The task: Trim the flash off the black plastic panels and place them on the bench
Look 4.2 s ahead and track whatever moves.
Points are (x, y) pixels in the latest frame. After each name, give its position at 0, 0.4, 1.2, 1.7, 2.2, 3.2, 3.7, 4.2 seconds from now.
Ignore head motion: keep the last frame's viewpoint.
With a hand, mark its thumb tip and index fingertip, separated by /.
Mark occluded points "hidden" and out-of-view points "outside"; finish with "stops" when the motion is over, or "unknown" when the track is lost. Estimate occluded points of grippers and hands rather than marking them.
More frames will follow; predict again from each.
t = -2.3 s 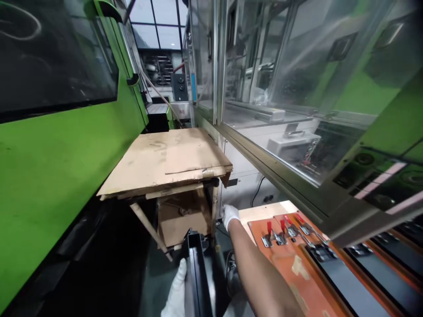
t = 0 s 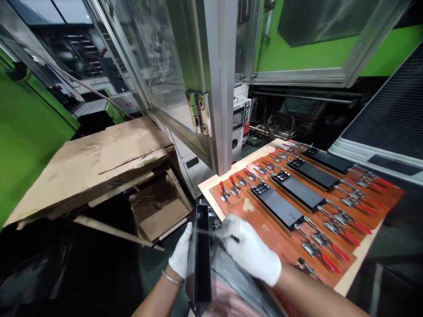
black plastic panel: (200, 255) (200, 258) (200, 244) (200, 233) (195, 219) (196, 221) (199, 246) (197, 251)
thin metal trimming tool: (214, 233) (215, 206) (210, 203) (211, 232) (210, 226) (213, 242) (218, 183) (202, 220)
left hand: (195, 224)/(205, 232) (195, 226)/(203, 231) (193, 213)/(201, 218) (191, 208)/(201, 208) (184, 201)/(195, 200) (184, 205)/(194, 204) (189, 214)/(198, 224) (190, 220)/(200, 231)
right hand: (227, 235)/(222, 243) (220, 204)/(220, 211) (217, 214)/(217, 222) (219, 229)/(216, 237) (220, 240)/(216, 247) (225, 236)/(221, 242) (219, 195)/(216, 194) (205, 223)/(195, 213)

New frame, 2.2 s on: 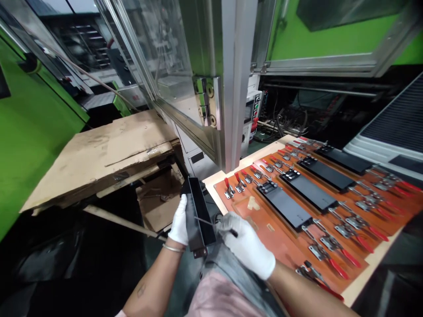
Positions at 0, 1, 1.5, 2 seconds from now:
black plastic panel: (198, 216) (200, 218) (202, 242) (200, 248)
thin metal trimming tool: (214, 225) (216, 240) (224, 180) (206, 217)
left hand: (188, 197)/(199, 197) (188, 200)/(198, 201) (193, 211)/(202, 220) (193, 216)/(203, 228)
right hand: (224, 239)/(220, 246) (229, 235)/(224, 241) (224, 193)/(221, 191) (209, 221)/(199, 210)

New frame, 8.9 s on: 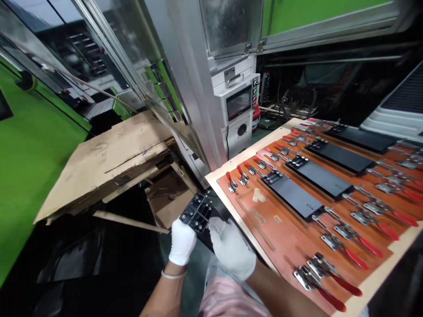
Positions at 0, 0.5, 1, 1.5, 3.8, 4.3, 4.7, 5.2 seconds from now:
black plastic panel: (206, 229) (209, 226) (204, 217) hidden (188, 199) (192, 203) (191, 207) (188, 209)
thin metal trimming tool: (205, 218) (215, 204) (198, 222) (198, 224) hidden (198, 215) (196, 214) (193, 212)
right hand: (217, 219)/(210, 220) (220, 213)/(214, 217) (207, 226)/(201, 233) (203, 237)/(198, 244) (192, 223)/(198, 221) (203, 212)/(201, 216) unknown

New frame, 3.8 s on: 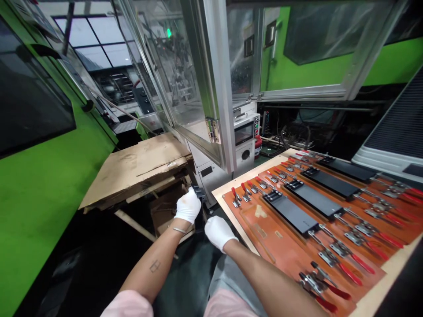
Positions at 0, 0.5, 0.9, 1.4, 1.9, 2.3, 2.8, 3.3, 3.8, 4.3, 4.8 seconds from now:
black plastic panel: (201, 204) (203, 209) (202, 212) (202, 211) (203, 212) (206, 212) (211, 215) (214, 215) (215, 212) (216, 215) (218, 226)
thin metal trimming tool: hidden (209, 218) (208, 215) (207, 211) (208, 205) (215, 204) (223, 201) (204, 232) (212, 211) (207, 219) (225, 202)
left hand: (195, 197)/(194, 194) (201, 196)/(198, 194) (196, 201)/(196, 197) (191, 204)/(193, 195) (190, 205)/(193, 195) (195, 208)/(195, 195) (199, 211)/(199, 197) (196, 209)/(197, 196) (197, 207)/(199, 195) (198, 212)/(201, 199) (202, 211)/(206, 202)
right hand: (202, 226)/(208, 225) (213, 215)/(211, 220) unknown

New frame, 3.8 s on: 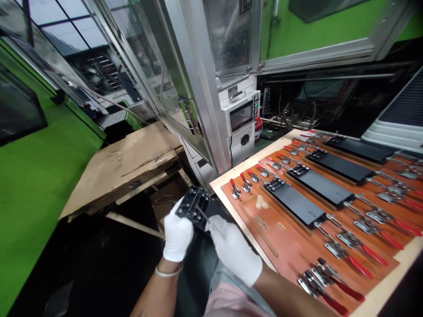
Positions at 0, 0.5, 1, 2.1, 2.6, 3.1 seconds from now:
black plastic panel: (209, 216) (211, 218) (213, 231) (201, 218) (194, 205) (183, 204)
thin metal trimming tool: (204, 216) (199, 226) (220, 203) (250, 210) (231, 208) (215, 218)
left hand: (187, 213)/(189, 197) (189, 216)/(192, 200) (194, 215)/(198, 203) (178, 205)/(182, 199) (206, 222)/(208, 213) (195, 225)/(198, 220)
right hand: (212, 230)/(205, 237) (209, 231)/(204, 241) (224, 212)/(218, 218) (238, 217)/(238, 220) (218, 213)/(222, 220) (220, 224)/(214, 224)

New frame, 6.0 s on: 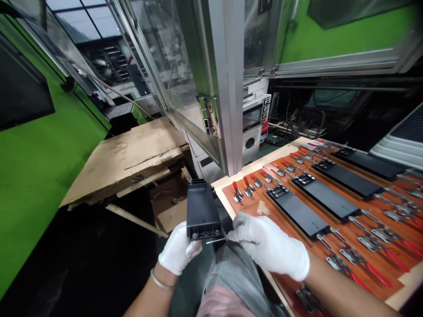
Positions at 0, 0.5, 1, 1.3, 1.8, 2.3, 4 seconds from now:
black plastic panel: (202, 210) (205, 211) (209, 211) (208, 213) (212, 214) (215, 215) (179, 204)
thin metal trimming tool: (219, 240) (222, 245) (226, 241) (227, 242) (216, 229) (219, 237) (223, 232)
left hand: (203, 234)/(196, 239) (205, 234)/(198, 238) (209, 232)/(204, 235) (208, 232)/(204, 234) (209, 233)/(203, 242) (213, 234)/(209, 240) (199, 227)/(201, 221)
right hand: (241, 233)/(227, 238) (246, 234)/(232, 241) (250, 236)/(234, 240) (249, 238)/(232, 242) (240, 237)/(222, 233) (238, 240)/(223, 243) (239, 243)/(226, 241)

